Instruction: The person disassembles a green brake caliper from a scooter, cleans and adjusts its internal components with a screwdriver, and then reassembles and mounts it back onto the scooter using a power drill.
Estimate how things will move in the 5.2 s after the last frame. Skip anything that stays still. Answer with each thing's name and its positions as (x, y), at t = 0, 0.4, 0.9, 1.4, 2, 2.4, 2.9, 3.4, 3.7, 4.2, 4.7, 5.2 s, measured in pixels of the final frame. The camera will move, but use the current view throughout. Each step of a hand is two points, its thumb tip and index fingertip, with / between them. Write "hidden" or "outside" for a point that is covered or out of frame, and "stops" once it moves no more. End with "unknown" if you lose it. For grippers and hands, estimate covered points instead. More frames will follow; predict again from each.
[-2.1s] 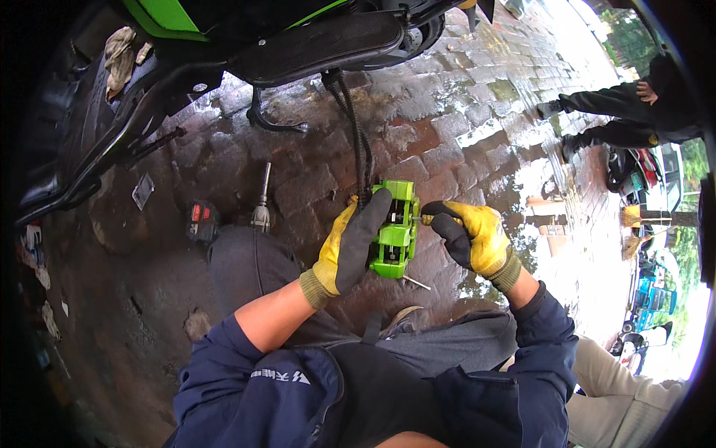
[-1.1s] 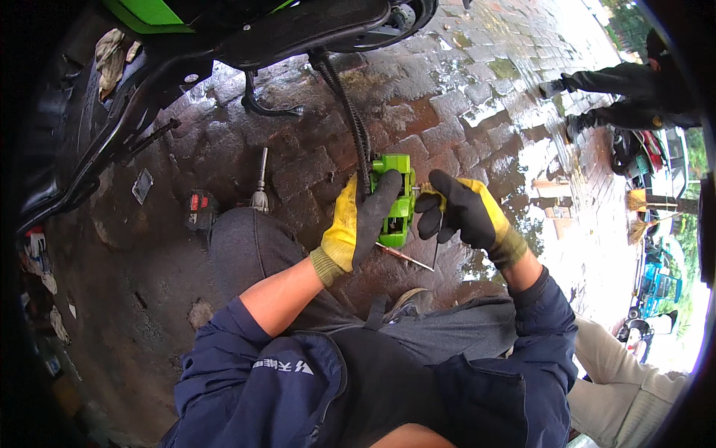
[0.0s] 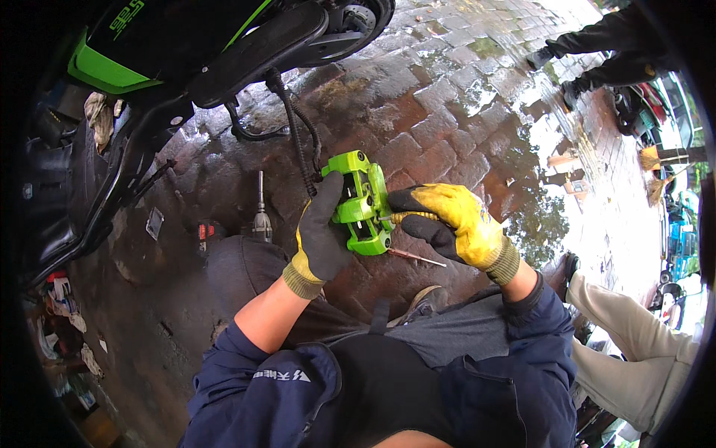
green brake caliper: (361, 203) (358, 204) (364, 202) (368, 197) (371, 197) (352, 210) (326, 225) (302, 231) (298, 237) (293, 241) (290, 245) (286, 245)
yellow T-handle hex key: (412, 216) (405, 218) (416, 207) (397, 206) (375, 245) (367, 258) stops
long screwdriver with translucent reddish handle: (407, 255) (407, 255) (407, 255) (407, 255) (407, 255) (431, 256) (390, 232) (427, 162) (411, 182) (404, 187) (406, 192) (414, 188)
left hand: (326, 176)/(365, 168) (326, 176)/(364, 170) (348, 181)/(367, 174) (355, 178)/(370, 174) (351, 174)/(374, 169) (326, 192)/(349, 183) (278, 196)/(323, 186) (280, 215)/(302, 198) (290, 210)/(293, 210) (282, 213)/(285, 205) (275, 221)/(281, 211) (272, 229)/(285, 218)
right hand: (410, 236)/(398, 205) (414, 228)/(396, 193) (399, 217)/(397, 196) (422, 196)/(414, 190) (370, 275)/(367, 263) (383, 252)/(381, 244) (380, 239)/(382, 237) (470, 114)/(446, 91) (437, 144)/(422, 120) (423, 160)/(421, 143) (424, 186)/(424, 160) (410, 192)/(393, 186)

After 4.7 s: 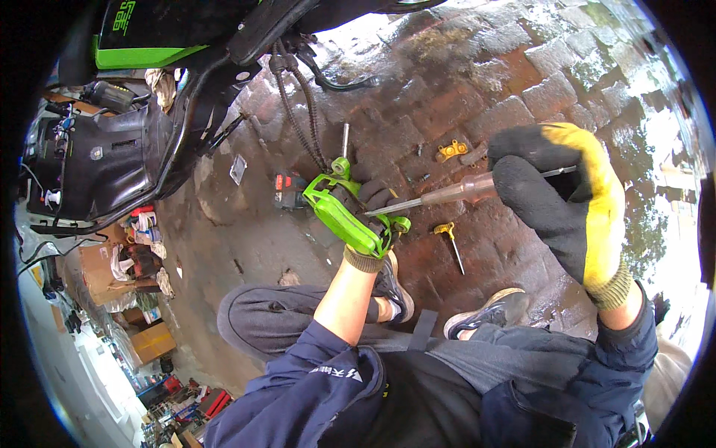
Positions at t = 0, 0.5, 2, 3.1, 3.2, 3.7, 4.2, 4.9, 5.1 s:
green brake caliper: (350, 214) (352, 211) (367, 188) stops
long screwdriver with translucent reddish handle: (459, 192) (442, 199) (429, 158) (415, 154) (413, 150) (395, 147) (394, 157) (355, 118) (337, 135)
left hand: (336, 184)/(343, 174) (338, 190)/(354, 181) (327, 174)/(344, 158) (329, 170)/(348, 162) (329, 169)/(348, 161) (332, 171)/(348, 159) (333, 173)/(348, 159) (337, 170)/(350, 163) (332, 171)/(345, 154)
right hand: (513, 176)/(517, 134) (495, 179)/(476, 165) (455, 257)/(439, 213) (478, 181)/(454, 169) (475, 183)/(451, 170) (474, 185)/(450, 174) (476, 183)/(452, 169) (472, 228)/(438, 210) (442, 229)/(432, 230)

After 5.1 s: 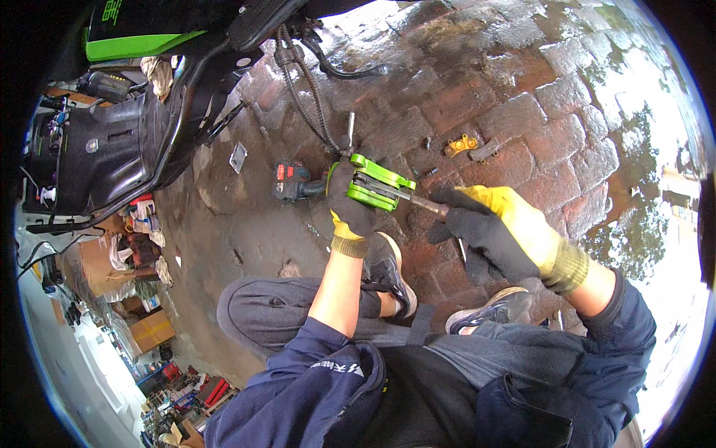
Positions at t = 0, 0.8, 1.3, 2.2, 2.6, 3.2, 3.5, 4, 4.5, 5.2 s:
long screwdriver with translucent reddish handle: (423, 203) (412, 222) (456, 196) (455, 195) (433, 220) (423, 230) (450, 206) (453, 197) (449, 194) (421, 219)
right hand: (456, 234)/(445, 232) (437, 245)/(432, 234) (504, 239)/(478, 221) (514, 240)/(488, 222) (457, 245)/(454, 234) (443, 263)/(442, 236) (478, 233)/(463, 199) (496, 220)/(473, 196) (498, 230)/(476, 210) (440, 242)/(450, 213)

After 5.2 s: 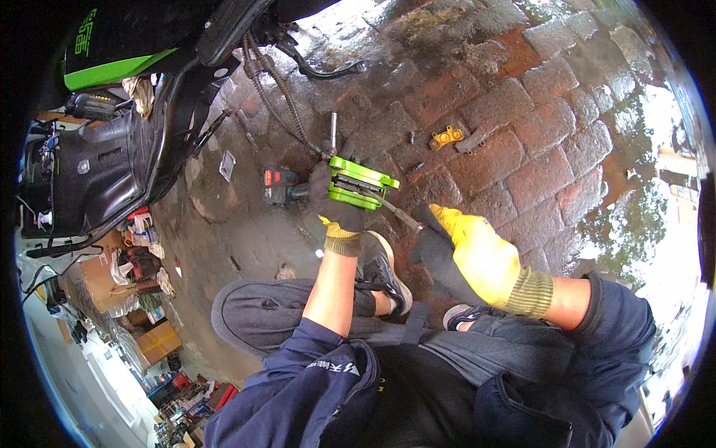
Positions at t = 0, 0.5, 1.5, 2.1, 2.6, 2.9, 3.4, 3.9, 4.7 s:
green brake caliper: (359, 184) (357, 183) (357, 182) (356, 181) (360, 179) (365, 177) (369, 179) (373, 178) (362, 180)
long screwdriver with translucent reddish handle: (404, 217) (393, 224) (393, 227) (389, 225) (391, 221) (396, 218) (413, 194) (420, 195) (405, 205)
left hand: (317, 170)/(330, 147) (329, 168)/(337, 152) (322, 163)/(340, 146) (318, 163)/(330, 147) (320, 165)/(337, 144) (320, 162)/(338, 147) (324, 161)/(342, 153) (329, 162)/(345, 151) (321, 156)/(339, 146)
right hand: (424, 240)/(435, 209) (412, 252)/(421, 223) (419, 256)/(417, 226) (404, 267)/(411, 231) (413, 259)/(415, 227) (413, 248)/(422, 215) (457, 232)/(437, 206) (456, 217)/(436, 192) (426, 232)/(428, 245)

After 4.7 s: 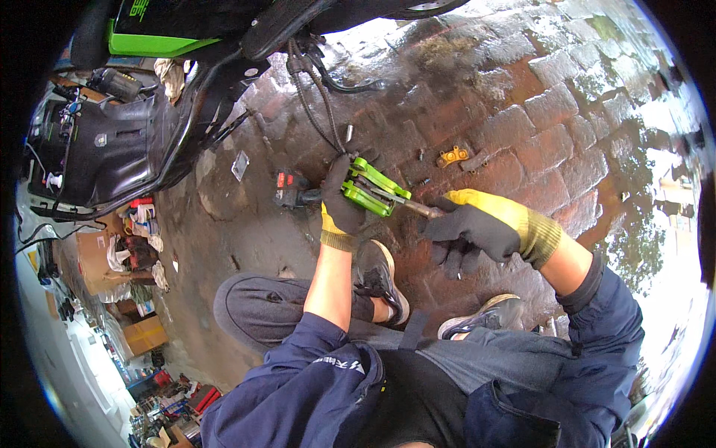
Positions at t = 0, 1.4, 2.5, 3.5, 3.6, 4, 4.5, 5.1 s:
green brake caliper: (373, 187) (370, 192) (362, 195) (448, 149) (491, 130) (503, 139) (534, 73) (511, 30)
long screwdriver with translucent reddish handle: (414, 206) (403, 238) (384, 252) (517, 150) (558, 117) (562, 118) (545, 76) (497, 46)
left hand: (337, 161)/(355, 154) (337, 153)/(360, 146) (332, 148)/(362, 142) (413, 124)/(438, 113) (459, 117)/(483, 94) (468, 127)/(508, 115) (531, 100)/(529, 69) (526, 42)/(513, 31)
right hand: (431, 231)/(432, 245) (413, 259)/(419, 246) (407, 269)/(411, 249) (552, 157)/(538, 151) (593, 107)/(582, 104) (589, 87)/(592, 85) (546, 72)/(540, 74) (501, 48)/(492, 46)

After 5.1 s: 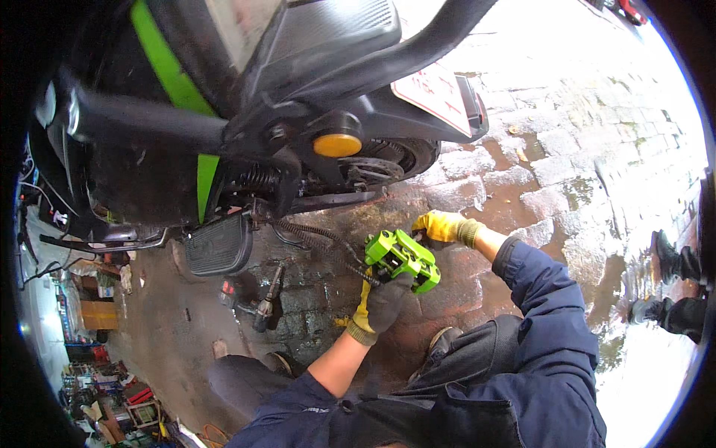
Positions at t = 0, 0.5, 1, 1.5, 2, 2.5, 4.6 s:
green brake caliper: (403, 259) (401, 211) (399, 169) (392, 162) (381, 165) (381, 165) (376, 158)
long screwdriver with translucent reddish handle: (418, 235) hidden hidden hidden hidden (330, 280) (330, 280)
left hand: (410, 277)/(407, 258) (406, 221)/(405, 204) (408, 174)/(400, 163) (393, 173)/(400, 163) (400, 177)/(398, 165) (370, 163)/(379, 168) (366, 229)/(370, 228)
right hand: (419, 240)/(414, 234) (393, 242)/(391, 239) (408, 227)/(400, 230) (419, 157)/(405, 151) (410, 160)/(401, 162) (403, 161)/(405, 173) (398, 152)/(393, 174)

